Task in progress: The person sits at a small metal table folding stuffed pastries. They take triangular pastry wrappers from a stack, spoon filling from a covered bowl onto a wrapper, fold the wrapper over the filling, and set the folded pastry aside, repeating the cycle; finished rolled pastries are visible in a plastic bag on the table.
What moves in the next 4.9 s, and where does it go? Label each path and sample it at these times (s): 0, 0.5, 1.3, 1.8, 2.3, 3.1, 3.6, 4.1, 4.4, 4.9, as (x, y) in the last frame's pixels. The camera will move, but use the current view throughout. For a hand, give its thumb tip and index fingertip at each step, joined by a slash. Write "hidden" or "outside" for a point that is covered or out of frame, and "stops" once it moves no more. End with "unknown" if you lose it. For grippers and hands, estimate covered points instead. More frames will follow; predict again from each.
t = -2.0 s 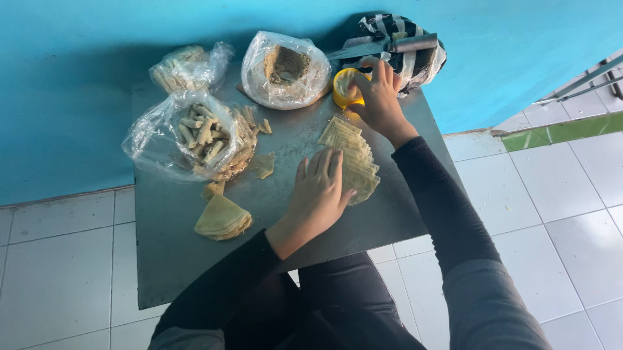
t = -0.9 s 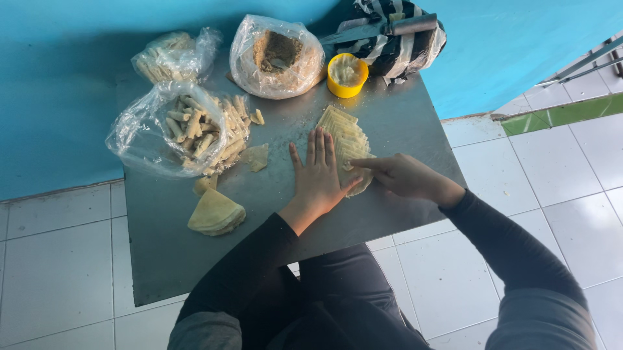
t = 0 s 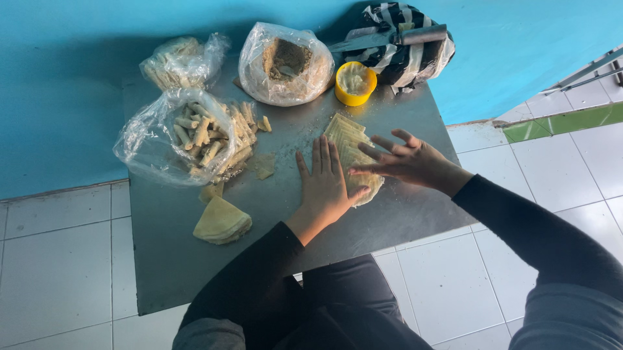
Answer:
right hand: (379, 164)/(349, 173) (398, 130)/(363, 111) (385, 140)/(352, 141) (371, 134)/(340, 141) (360, 115)/(333, 112) (372, 118)/(338, 107) (389, 122)/(358, 111) (373, 127)/(342, 117) (362, 132)/(334, 126) (376, 129)/(345, 114)

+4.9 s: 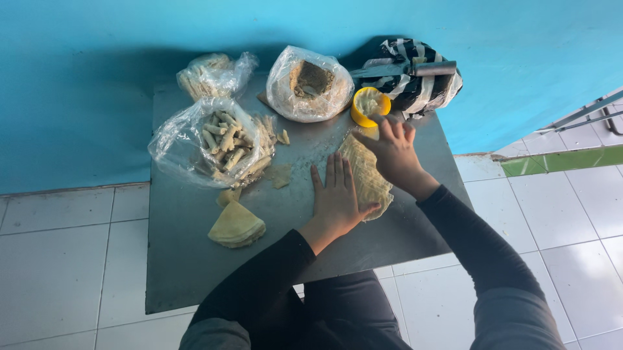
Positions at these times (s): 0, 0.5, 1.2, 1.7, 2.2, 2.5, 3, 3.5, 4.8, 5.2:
triangular pastry wrapper: hidden hidden (368, 201) (368, 201) (368, 201) (368, 201) (366, 202) (365, 202) (372, 194) (397, 176)
left hand: (379, 205)/(343, 158) (376, 206)/(341, 159) (354, 212)/(350, 158) (353, 217)/(339, 201) (356, 216)/(349, 209) (353, 213)/(349, 211) (348, 219)/(354, 209) (351, 219)/(354, 209) (353, 204)/(362, 194) (349, 212)/(358, 205)
right hand: (384, 151)/(356, 135) (382, 161)/(360, 145) (390, 211)/(367, 197) (407, 194)/(391, 187) (383, 202)/(392, 188) (387, 202)/(392, 192) (363, 224)/(364, 211) (366, 214)/(367, 207) (383, 190)/(381, 188) (400, 165)/(399, 163)

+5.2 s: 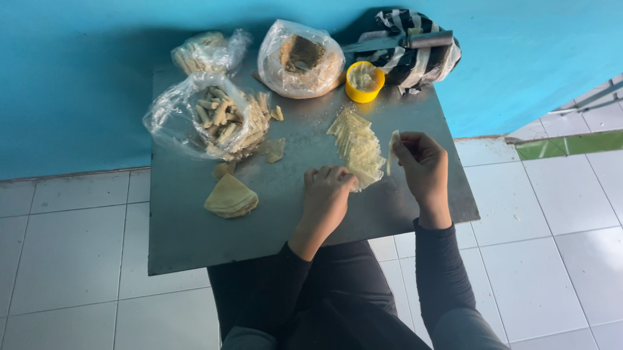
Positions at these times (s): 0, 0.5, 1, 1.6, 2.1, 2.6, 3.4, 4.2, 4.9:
triangular pastry wrapper: (392, 153) (306, 175) (320, 173) (315, 179) (312, 180) stops
small clear plastic spoon: (301, 65) (301, 65) (308, 67) (324, 60) (331, 103) (325, 180) (342, 97) hidden hidden
left hand: (345, 189)/(353, 182) (295, 174)/(286, 167) (311, 177)/(303, 174) (304, 183)/(300, 176) (299, 186)/(293, 178) (300, 186)/(292, 177) (304, 183)/(301, 177) (310, 198)/(306, 186) (303, 192)/(303, 183)
right hand: (396, 142)/(396, 140) (308, 173)/(312, 155) (319, 76)/(313, 67) (341, 54)/(333, 54) (369, 102)/(356, 101) (351, 180)/(341, 176) (366, 102)/(357, 97) (330, 185)/(331, 180) (317, 194)/(312, 184)

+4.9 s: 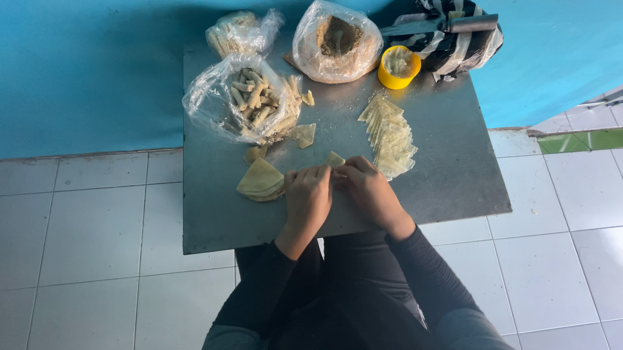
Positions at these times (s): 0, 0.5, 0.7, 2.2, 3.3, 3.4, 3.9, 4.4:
triangular pastry wrapper: (336, 165) (335, 167) (335, 162) (330, 143) hidden hidden hidden hidden
triangular pastry wrapper: hidden hidden hidden (393, 155) (391, 163) (391, 163) (405, 146) (403, 130)
left hand: (329, 178)/(329, 170) (332, 166)/(330, 166) (330, 167)/(330, 167) (321, 128)/(308, 124) (377, 167)/(375, 165) (376, 164)/(374, 163) (378, 169)/(373, 167) (312, 175)/(307, 171)
right hand: (343, 181)/(339, 171) (338, 163)/(339, 159) (344, 170)/(343, 166) (332, 130)/(340, 123) (390, 184)/(393, 164) (388, 185)/(394, 161) (415, 137)/(410, 135) (399, 118)/(395, 115)

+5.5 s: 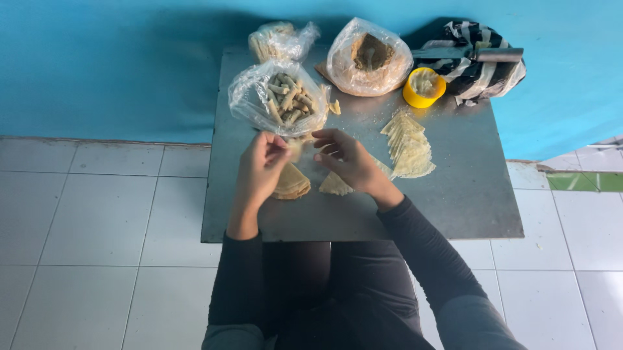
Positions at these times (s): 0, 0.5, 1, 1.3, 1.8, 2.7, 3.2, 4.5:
triangular pastry wrapper: (381, 170) (381, 170) (381, 170) (402, 169) (403, 160) (378, 148) (378, 145) (401, 146)
small clear plastic spoon: hidden hidden hidden hidden (369, 66) (370, 49) (383, 67) (386, 148)
torn scrap of pastry wrapper: (296, 148) (336, 168) (369, 167) (367, 167) hidden hidden hidden hidden
left hand: (293, 149)/(284, 141) (341, 169)/(333, 157) (364, 168)/(358, 168) (362, 169)/(355, 170) (367, 170)/(365, 165) (362, 186)/(350, 182) (365, 189)/(353, 185) (354, 186)/(345, 182)
right hand: (317, 157)/(314, 136) (347, 166)/(344, 157) (380, 169)/(380, 163) (377, 170)/(378, 162) (371, 96)/(372, 67) (375, 44)/(374, 40) (406, 49)/(397, 56) (426, 135)/(412, 140)

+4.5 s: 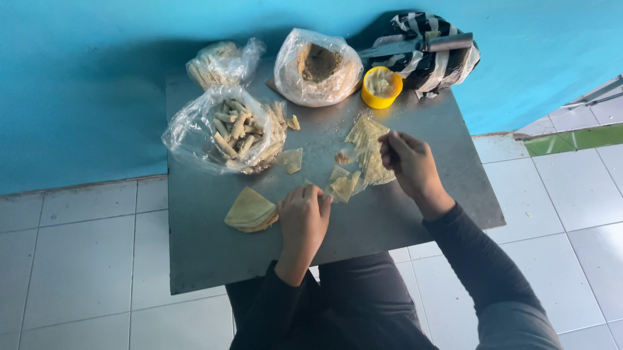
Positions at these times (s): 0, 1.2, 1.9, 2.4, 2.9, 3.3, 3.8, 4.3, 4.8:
triangular pastry wrapper: (343, 184) (354, 189) (355, 187) (355, 187) (351, 186) (348, 188) (348, 189) (348, 194) (344, 188)
small clear plastic spoon: (356, 153) (372, 182) hidden hidden hidden hidden hidden hidden hidden
left hand: (331, 198)/(320, 196) (325, 192)/(321, 188) (336, 189)/(338, 180) (336, 191)/(339, 180) (338, 192)/(339, 187) (340, 196)/(342, 192) (334, 186)/(336, 183) (337, 175)/(334, 173) (334, 172)/(326, 172)
right hand: (394, 134)/(381, 140) (400, 185)/(392, 182) (362, 164)/(364, 155) (364, 184)/(365, 181) (354, 188)/(355, 174) (352, 188)/(353, 176) (348, 195)/(343, 181) (341, 170)/(340, 165) (343, 170)/(346, 167)

